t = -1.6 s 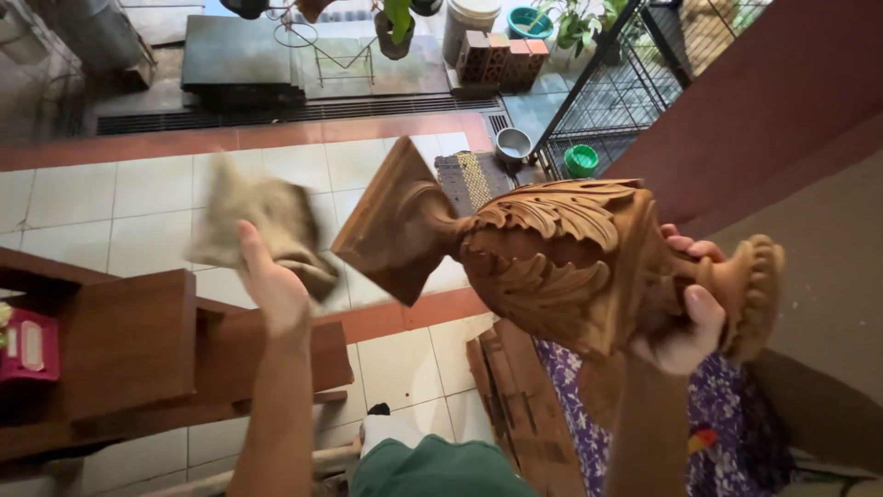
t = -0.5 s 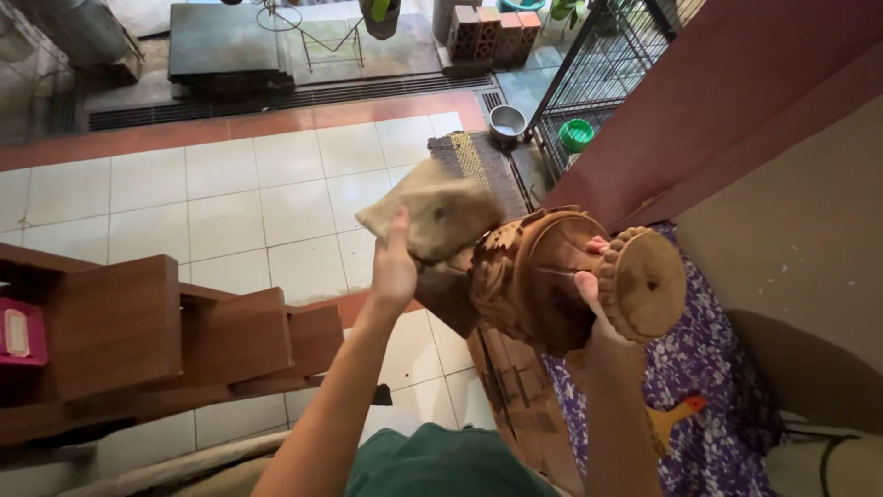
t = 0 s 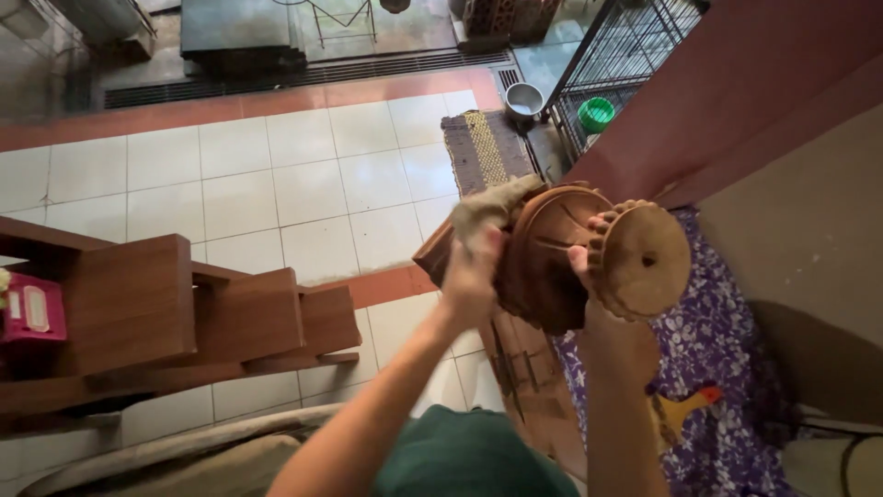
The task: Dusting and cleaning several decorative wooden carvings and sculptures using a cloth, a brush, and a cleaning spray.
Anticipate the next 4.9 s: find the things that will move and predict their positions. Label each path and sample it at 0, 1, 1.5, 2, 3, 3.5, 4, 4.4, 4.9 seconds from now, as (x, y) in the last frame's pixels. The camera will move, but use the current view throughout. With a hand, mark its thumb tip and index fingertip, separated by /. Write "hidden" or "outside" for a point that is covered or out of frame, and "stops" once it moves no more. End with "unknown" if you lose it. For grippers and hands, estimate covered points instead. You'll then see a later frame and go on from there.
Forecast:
leaf-carved wooden urn: (555, 260) (533, 273) (537, 265) (581, 246) (593, 261) (598, 242) (596, 243) (574, 250) (514, 286)
beige cleaning cloth: (490, 210) (498, 180) (413, 222) (410, 284) (457, 208) (430, 211) (456, 277) (402, 189) (436, 185)
left hand: (485, 229)/(510, 223) (460, 178)/(493, 179) (460, 244)/(463, 210) (460, 328)/(461, 297) (492, 242)/(488, 232) (479, 265)/(478, 219) (446, 284)/(454, 279) (409, 200)/(417, 183) (430, 182)/(442, 179)
right hand: (574, 255)/(623, 214) (546, 286)/(581, 230) (598, 274)/(634, 235) (668, 245)/(693, 214) (690, 259)/(708, 230) (707, 247)/(723, 220) (680, 238)/(707, 218) (682, 239)/(659, 241) (538, 262)/(578, 213)

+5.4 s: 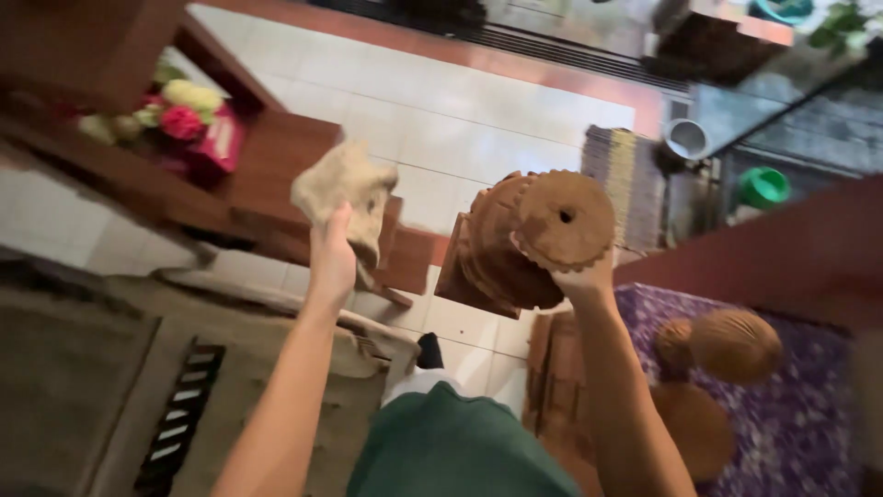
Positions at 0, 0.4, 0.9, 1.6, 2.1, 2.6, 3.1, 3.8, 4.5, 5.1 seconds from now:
leaf-carved wooden urn: (517, 242) (402, 216) (385, 217) (398, 235) (380, 226) (362, 199) (375, 187) (413, 189) (511, 135) (539, 137)
beige cleaning cloth: (345, 193) (259, 251) (260, 275) (417, 165) (408, 174) (475, 175) (442, 181) (519, 198) (577, 166) (667, 138)
left hand: (343, 203)/(355, 193) (257, 273)/(269, 254) (243, 313)/(250, 284) (363, 137)/(392, 131) (375, 147)/(394, 147) (391, 179)/(384, 149) (387, 195)/(319, 153) (417, 186)/(377, 147) (464, 101)/(454, 92) (512, 108)/(493, 79)
right hand: (537, 235)/(557, 202) (410, 204)/(423, 180) (393, 198)/(406, 179) (415, 201)/(411, 172) (440, 149)/(423, 151) (486, 157)/(479, 151) (448, 185)/(446, 182) (530, 190)/(524, 188) (554, 203)/(555, 189) (683, 115)/(668, 115)

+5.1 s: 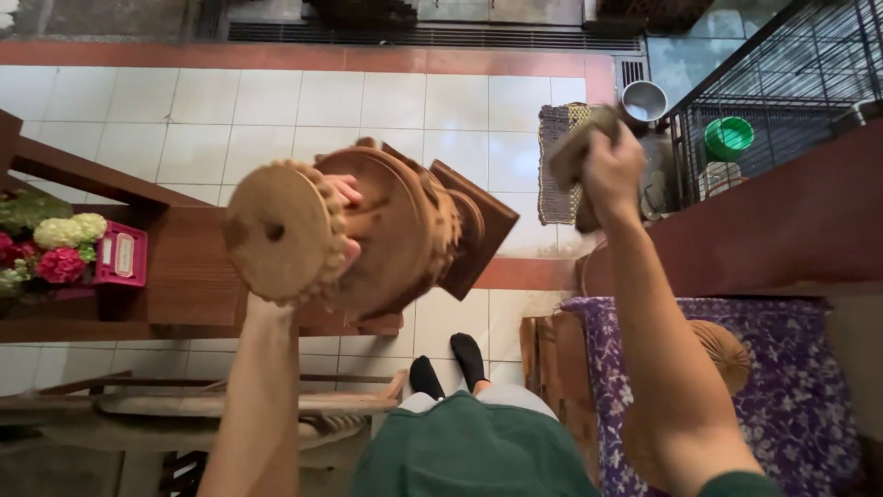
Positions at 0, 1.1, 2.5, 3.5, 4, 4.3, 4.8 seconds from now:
leaf-carved wooden urn: (375, 229) (424, 208) (381, 252) (378, 228) (391, 244) (363, 262) (401, 263)
beige cleaning cloth: (579, 159) (510, 249) (527, 236) (506, 297) (513, 285) (552, 230) (522, 318)
left hand: (334, 206)/(310, 176) (396, 191)/(359, 145) (338, 226)/(316, 135) (337, 194)/(301, 162) (334, 266)/(320, 155) (360, 242)/(323, 150) (390, 225)/(363, 163)
right hand: (589, 134)/(579, 132) (525, 302)/(505, 264) (516, 204)/(509, 212) (553, 274)/(506, 257) (535, 224)/(520, 227) (552, 215)/(542, 229) (485, 338)/(479, 308)

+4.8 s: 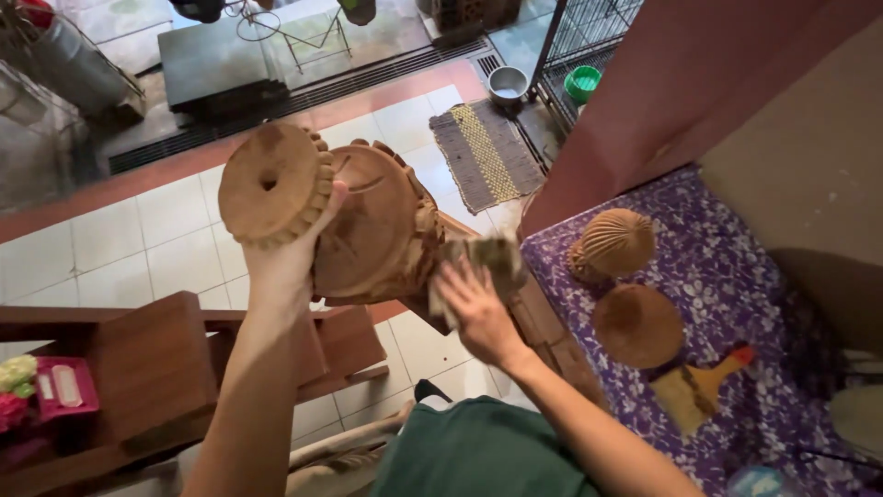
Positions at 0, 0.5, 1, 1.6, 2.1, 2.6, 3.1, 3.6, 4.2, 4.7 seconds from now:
leaf-carved wooden urn: (362, 224) (441, 197) outside outside outside outside outside outside stops
beige cleaning cloth: (480, 271) (523, 350) (760, 355) outside (843, 427) (849, 419) (845, 420) (743, 433) (702, 437) (737, 472)
left hand: (342, 191)/(302, 153) (421, 185)/(381, 124) (819, 194)/(861, 84) outside outside outside (880, 346)/outside (706, 277)/(713, 234) (656, 284)/(687, 227) (738, 394)/(784, 369)
right hand: (456, 301)/(441, 276) (468, 310)/(506, 199) (728, 266)/(798, 221) outside (850, 382)/(881, 353) (867, 381)/outside (858, 377)/outside (714, 373)/(746, 351) (708, 403)/(734, 410) (741, 425)/(841, 423)

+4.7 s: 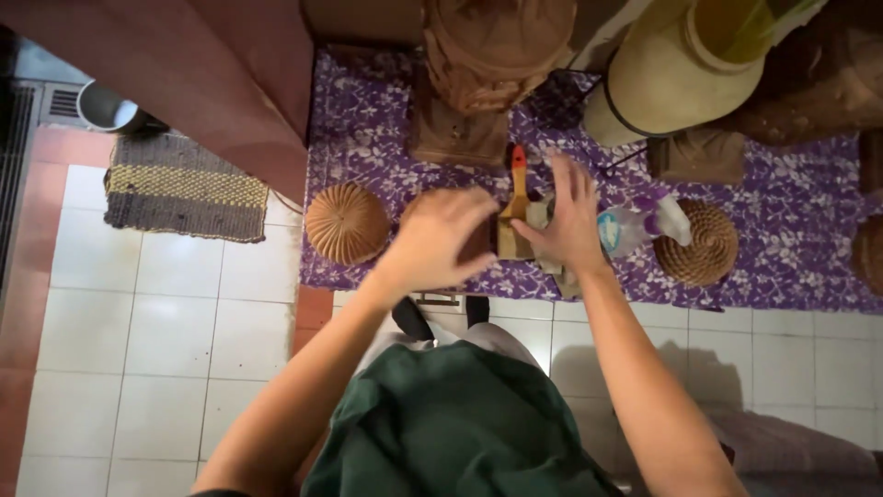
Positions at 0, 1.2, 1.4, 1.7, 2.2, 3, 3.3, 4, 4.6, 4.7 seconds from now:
beige cleaning cloth: (555, 248) (555, 248) (555, 248) (555, 248) (555, 248) (555, 248) (562, 247) (704, 279) (790, 263) (794, 260)
ribbed wooden ball finial: (346, 224) outside outside outside outside outside hidden hidden hidden hidden
paintbrush with red-tipped handle: (517, 211) (517, 211) (517, 211) (517, 211) (517, 211) (517, 211) (517, 211) (568, 196) (655, 172) (731, 171)
left hand: (487, 257)/(483, 201) outside outside outside (478, 7)/outside (452, 134)/(431, 87) (454, 257)/(441, 212) (562, 212)/(549, 181) (622, 158)/(606, 150) (672, 163)/(670, 149)
right hand: (520, 227)/(549, 159) outside outside outside (500, 29)/outside (541, 127)/(575, 86) (528, 262)/(558, 203) (720, 276)/(720, 247) (810, 248)/(804, 237) (815, 247)/(809, 237)

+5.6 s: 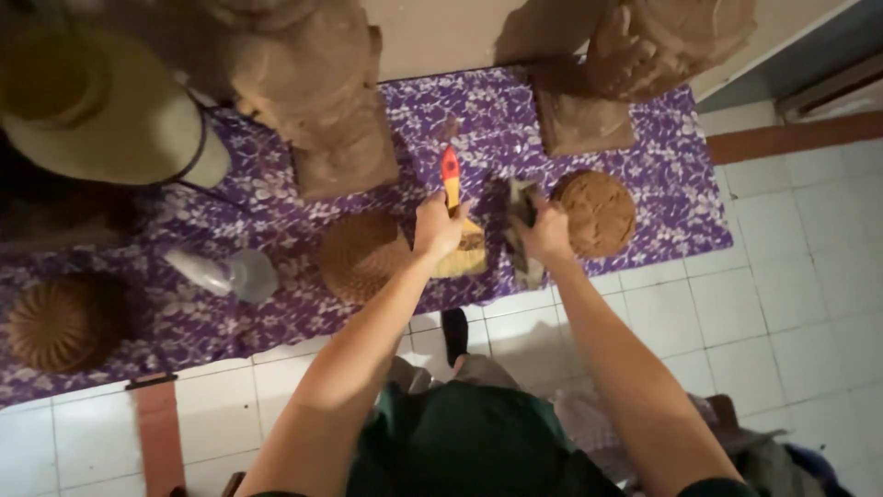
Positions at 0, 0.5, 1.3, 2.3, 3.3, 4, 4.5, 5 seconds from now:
paintbrush with red-tipped handle: (457, 225) (455, 232) (453, 231) (443, 245) outside outside outside outside
round scale-patterned wooden carving: (363, 257) (363, 257) (340, 285) (313, 300) outside outside outside outside
left hand: (466, 202)/(452, 201) (441, 226)/(427, 206) (338, 283)/(291, 273) (304, 288)/(303, 263) outside outside outside outside
right hand: (513, 216)/(531, 190) (467, 219)/(465, 204) (395, 266)/(393, 250) (424, 244)/(460, 230) outside outside outside outside

